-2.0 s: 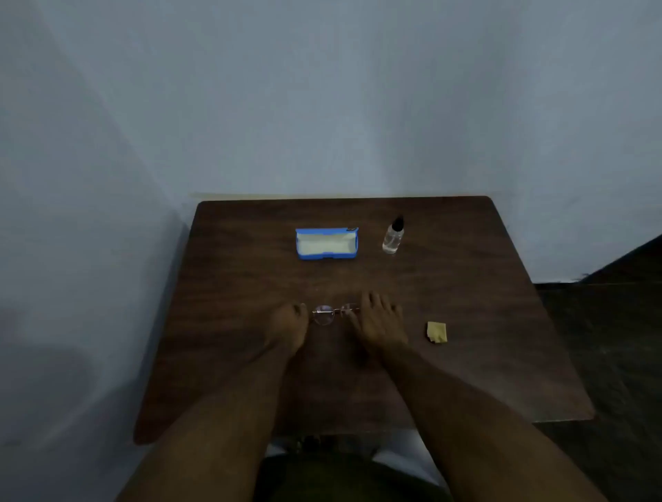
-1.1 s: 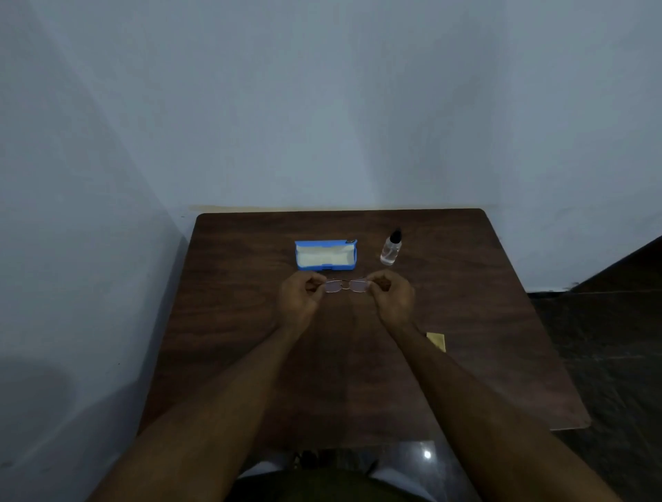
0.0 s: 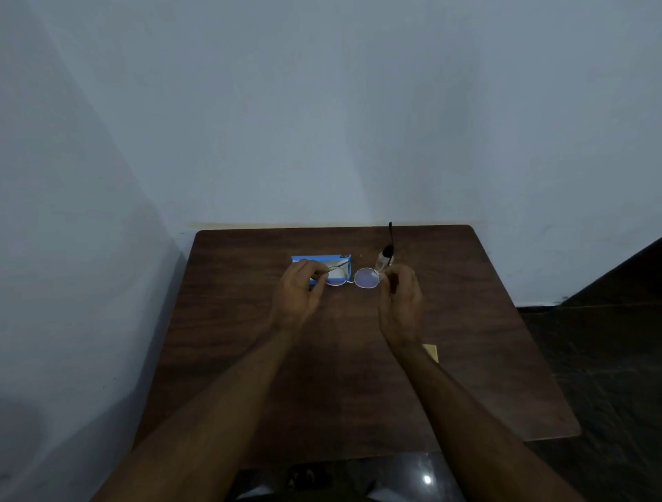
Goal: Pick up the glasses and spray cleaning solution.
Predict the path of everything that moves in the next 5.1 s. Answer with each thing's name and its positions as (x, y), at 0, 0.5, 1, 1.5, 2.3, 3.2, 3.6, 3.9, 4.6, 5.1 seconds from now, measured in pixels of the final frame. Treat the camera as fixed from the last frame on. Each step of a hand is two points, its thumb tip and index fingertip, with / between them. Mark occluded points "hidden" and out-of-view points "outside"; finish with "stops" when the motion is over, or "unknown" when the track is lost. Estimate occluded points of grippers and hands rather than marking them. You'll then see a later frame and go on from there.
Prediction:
round wire-frame eyeglasses: (352, 278) (354, 273) (360, 241) (351, 235) (364, 215) (331, 210) (320, 230) (314, 232) (317, 236) (316, 238)
clear spray bottle with black nozzle: (385, 260) (385, 260) (385, 260) (385, 260) (385, 263) (366, 243) (343, 249) (337, 255) (341, 253) (374, 265)
left hand: (323, 275)/(324, 274) (318, 263)/(315, 253) (319, 245)/(327, 238) (315, 233)/(321, 228) (333, 215)/(334, 213) (293, 212)/(299, 207) (280, 233)/(286, 226) (277, 234)/(282, 228) (279, 237)/(284, 231) (279, 239)/(283, 234)
right hand: (387, 280)/(385, 280) (390, 261)/(393, 251) (401, 222)/(393, 231) (412, 237)/(409, 235) (375, 265)/(385, 254) (350, 235)/(356, 190) (331, 253)/(329, 205) (326, 260)/(322, 217) (331, 256)/(333, 213) (361, 260)/(367, 224)

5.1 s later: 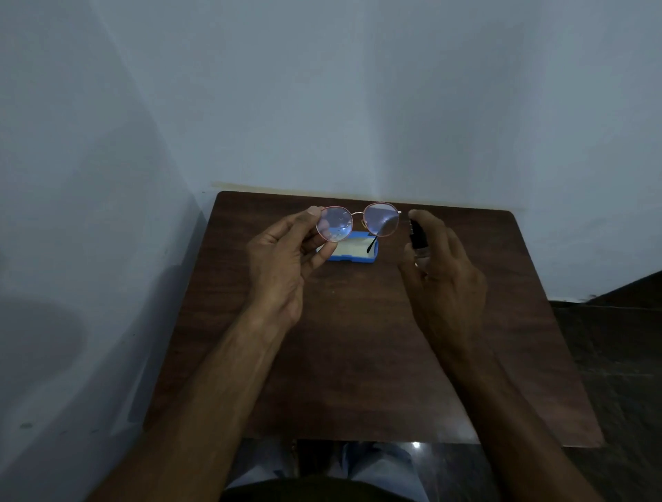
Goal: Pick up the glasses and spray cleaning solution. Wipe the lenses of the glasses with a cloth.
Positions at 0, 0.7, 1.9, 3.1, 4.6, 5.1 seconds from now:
round wire-frame eyeglasses: (358, 219) (367, 226) (402, 265) (388, 267) (373, 227) (341, 229)
clear spray bottle with black nozzle: (421, 257) (421, 258) (437, 309) hidden hidden hidden
small yellow cleaning cloth: hidden hidden hidden (421, 294) (345, 241) (345, 216)
left hand: (316, 216)/(320, 211) (327, 221)/(330, 217) (367, 259)/(374, 256) (354, 264)/(361, 262) (332, 235)/(341, 228) (324, 225)/(334, 218)
right hand: (407, 250)/(420, 210) (403, 253)/(414, 217) (428, 304)/(441, 295) (422, 295)/(431, 290) (352, 251)/(355, 243) (356, 228)/(351, 216)

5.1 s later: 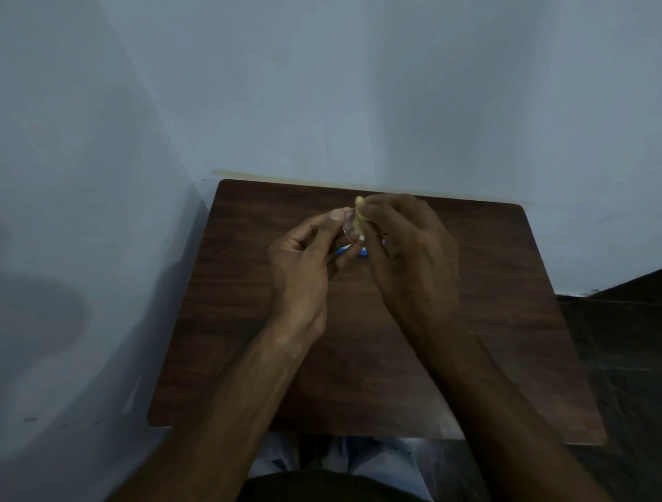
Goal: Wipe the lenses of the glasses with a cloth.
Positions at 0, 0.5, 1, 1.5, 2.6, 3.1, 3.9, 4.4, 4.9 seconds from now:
round wire-frame eyeglasses: (354, 226) (365, 208) (375, 202) (358, 206) (345, 194) (339, 185) (365, 187) (367, 178) (362, 177)
small yellow cleaning cloth: (360, 212) (362, 222) (367, 212) (371, 202) (355, 210) (360, 190) (381, 194) (398, 157) (390, 184)
left hand: (336, 221)/(346, 214) (336, 209)/(345, 203) (330, 207)/(341, 201) (313, 208)/(319, 197) (294, 192)/(302, 186) (285, 185)/(295, 179) (308, 186)/(319, 178) (309, 180)/(320, 172) (305, 176)/(315, 169)
right hand: (370, 225)/(365, 212) (374, 224)/(369, 217) (355, 223)/(349, 213) (385, 209)/(382, 205) (366, 218)/(364, 214) (377, 197)/(375, 189) (398, 209)/(393, 197) (409, 159)/(406, 158) (405, 186)/(400, 186)

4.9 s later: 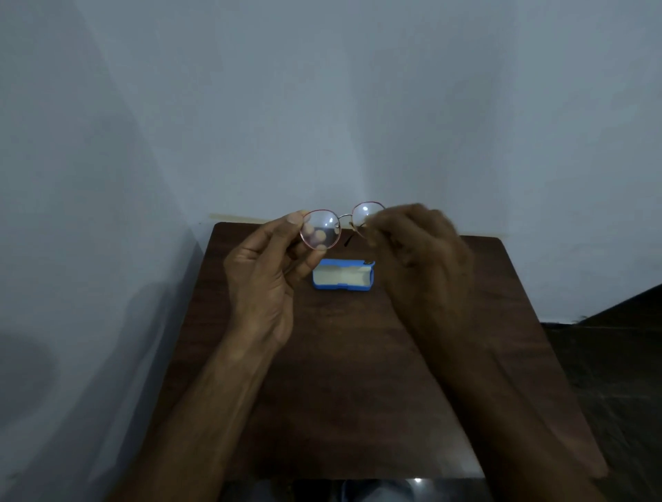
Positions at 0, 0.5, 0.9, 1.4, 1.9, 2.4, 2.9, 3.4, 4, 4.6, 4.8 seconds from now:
round wire-frame eyeglasses: (345, 223) (353, 227) (347, 222) (357, 225) (362, 228) (357, 230) (353, 233) (338, 225) (336, 229) (352, 229) (349, 231)
small yellow cleaning cloth: (370, 228) (367, 214) (366, 237) (368, 220) (396, 224) (368, 231) (391, 221) (359, 240) (354, 214) (378, 233) (355, 237)
left hand: (295, 223)/(304, 217) (306, 224)/(316, 221) (299, 224)/(306, 216) (307, 229)/(315, 220) (309, 230)/(321, 222) (306, 234)/(316, 224) (297, 235)/(309, 226) (284, 232)/(294, 224) (284, 233)/(294, 226) (299, 239)/(306, 229) (310, 237)/(321, 230)
right hand: (383, 229)/(378, 229) (378, 218)/(374, 212) (380, 242)/(376, 240) (383, 229)/(377, 221) (411, 232)/(404, 227) (385, 240)/(380, 234) (409, 224)/(403, 222) (374, 241)/(369, 237) (366, 224)/(360, 205) (390, 236)/(386, 235) (367, 239)/(360, 232)

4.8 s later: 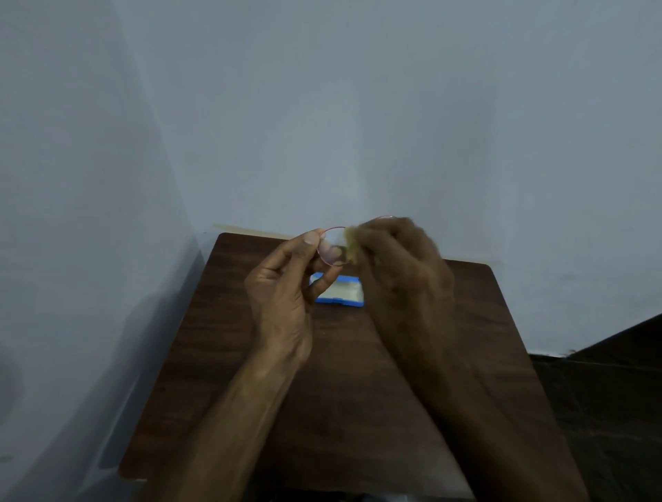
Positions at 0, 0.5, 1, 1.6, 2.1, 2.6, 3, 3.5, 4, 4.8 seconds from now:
round wire-frame eyeglasses: (346, 239) (348, 247) (357, 231) (354, 237) (348, 245) (357, 243) (353, 242) (353, 241) (353, 240) (357, 245)
small yellow cleaning cloth: (352, 243) (352, 236) (326, 257) (325, 256) (353, 243) (381, 230) (374, 226) (374, 232) (361, 244) (374, 235)
right hand: (362, 246)/(356, 239) (366, 237)/(361, 236) (333, 260)/(327, 258) (335, 260)/(330, 256) (362, 252)/(359, 245) (393, 235)/(392, 232) (383, 232)/(380, 228) (383, 238)/(380, 235) (374, 252)/(371, 246) (388, 240)/(385, 238)

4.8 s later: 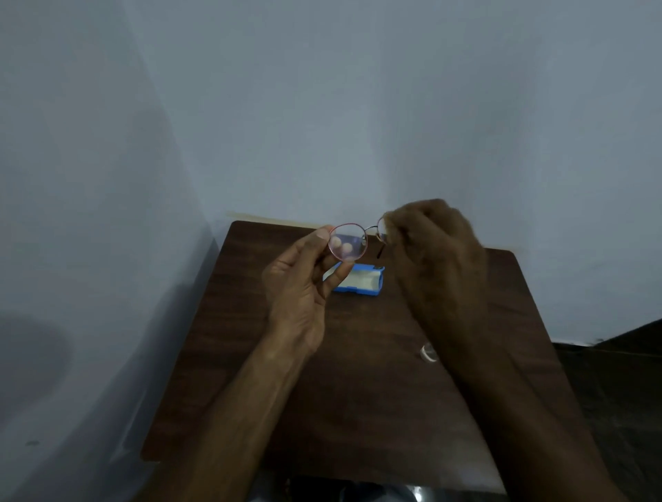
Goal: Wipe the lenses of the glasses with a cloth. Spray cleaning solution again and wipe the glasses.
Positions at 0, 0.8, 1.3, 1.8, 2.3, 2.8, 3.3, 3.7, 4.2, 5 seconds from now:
round wire-frame eyeglasses: (371, 235) (371, 242) (396, 276) (422, 290) (419, 278) (415, 281) (409, 288) (408, 291) (394, 285) (373, 281)
clear spray bottle with black nozzle: (430, 351) (430, 351) (430, 351) (430, 351) (430, 351) (430, 351) (430, 351) (436, 348) (431, 344) (377, 305)
small yellow cleaning cloth: (389, 226) (377, 276) (442, 396) (454, 403) (454, 403) (454, 403) (454, 403) (454, 403) hidden hidden
left hand: (324, 237)/(333, 230) (327, 242)/(335, 237) (351, 276)/(360, 270) (379, 287)/(362, 292) (369, 280)/(359, 261) (372, 286)/(367, 269) (371, 292)/(370, 281) (372, 292)/(369, 282) (359, 288)/(358, 279) (339, 287)/(336, 276)
right hand: (405, 229)/(401, 228) (382, 280)/(380, 270) (445, 397)/(439, 398) (480, 275)/(455, 277) (472, 272)/(472, 274) (468, 280)/(467, 278) (481, 305)/(484, 287) (422, 357)/(438, 337) (428, 339)/(422, 327) (363, 312)/(362, 266)

